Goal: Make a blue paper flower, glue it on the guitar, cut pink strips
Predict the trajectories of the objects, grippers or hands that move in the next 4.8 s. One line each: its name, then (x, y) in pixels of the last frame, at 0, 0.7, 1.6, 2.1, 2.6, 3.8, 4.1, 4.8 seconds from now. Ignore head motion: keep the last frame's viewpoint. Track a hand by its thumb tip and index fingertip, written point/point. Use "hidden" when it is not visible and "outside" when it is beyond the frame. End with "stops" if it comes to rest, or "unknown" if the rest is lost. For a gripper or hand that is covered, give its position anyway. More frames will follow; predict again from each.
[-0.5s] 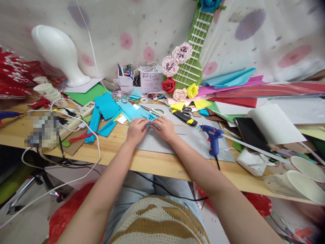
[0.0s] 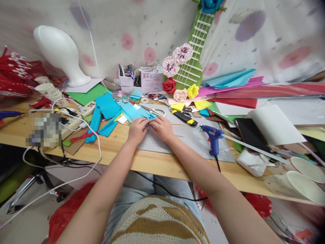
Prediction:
thin wooden skewer: (177, 124) (178, 132) (179, 125) (179, 127) (179, 131) (178, 128) (179, 132) (179, 131)
left hand: (146, 125)/(151, 121) (149, 126)/(151, 125) (150, 129)/(151, 126) stops
right hand: (149, 125)/(150, 126) (152, 128)/(153, 128) stops

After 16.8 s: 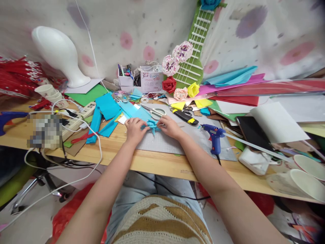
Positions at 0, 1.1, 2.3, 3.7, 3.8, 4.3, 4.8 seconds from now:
thin wooden skewer: (181, 127) (160, 129) (159, 113) (153, 126) (153, 128) (177, 130) (178, 130)
left hand: (149, 127)/(146, 126) (153, 129)/(152, 127) (143, 124)/(141, 121) (144, 132)/(144, 124) (144, 131)/(145, 122) (144, 131)/(147, 124) (148, 132)/(151, 129)
right hand: (159, 126)/(157, 127) (160, 130)/(162, 129) (163, 116)/(166, 118) (156, 128)/(155, 128) (155, 129)/(156, 129) (153, 129)/(153, 129) (154, 129)/(155, 128)

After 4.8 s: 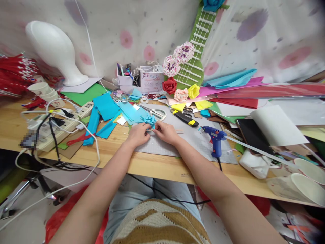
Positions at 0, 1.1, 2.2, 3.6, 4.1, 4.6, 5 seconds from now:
small blue crepe paper piece: (150, 129) (147, 128) (148, 121) (147, 124) (149, 126) stops
left hand: (147, 133)/(151, 130) (148, 131)/(149, 128) (147, 120)/(145, 121) (145, 128)/(147, 121) (147, 128)/(145, 119) (146, 129)/(146, 126) (147, 130)/(147, 129)
right hand: (153, 130)/(155, 130) (149, 129)/(151, 131) (150, 124)/(151, 122) (153, 125)/(151, 127) (152, 127)/(151, 128) (150, 127)/(153, 130) (150, 133)/(150, 128)

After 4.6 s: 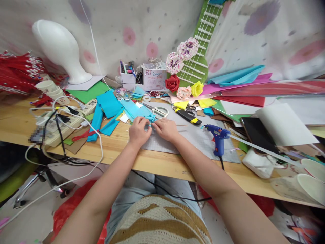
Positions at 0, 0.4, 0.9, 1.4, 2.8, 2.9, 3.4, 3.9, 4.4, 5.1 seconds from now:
thin wooden skewer: (179, 125) (178, 124) (179, 126) (180, 127) (180, 127) (180, 127) (181, 128) (183, 132) (181, 128) (162, 112)
left hand: (148, 126)/(149, 124) (149, 128)/(149, 127) (147, 127)/(147, 127) (151, 126)/(150, 127) (151, 128)/(151, 128) (151, 128)/(151, 129) (153, 129)/(152, 131) (153, 130)/(153, 130) (151, 129)/(150, 131) (149, 124)/(147, 126)
right hand: (152, 124)/(155, 127) (152, 130)/(153, 126) (151, 128)/(154, 127) (152, 128)/(155, 127) (154, 128)/(154, 129) (155, 128)/(154, 129) (156, 130)/(156, 130) (156, 130)/(157, 130) (155, 130)/(157, 129) (156, 123)/(158, 119)

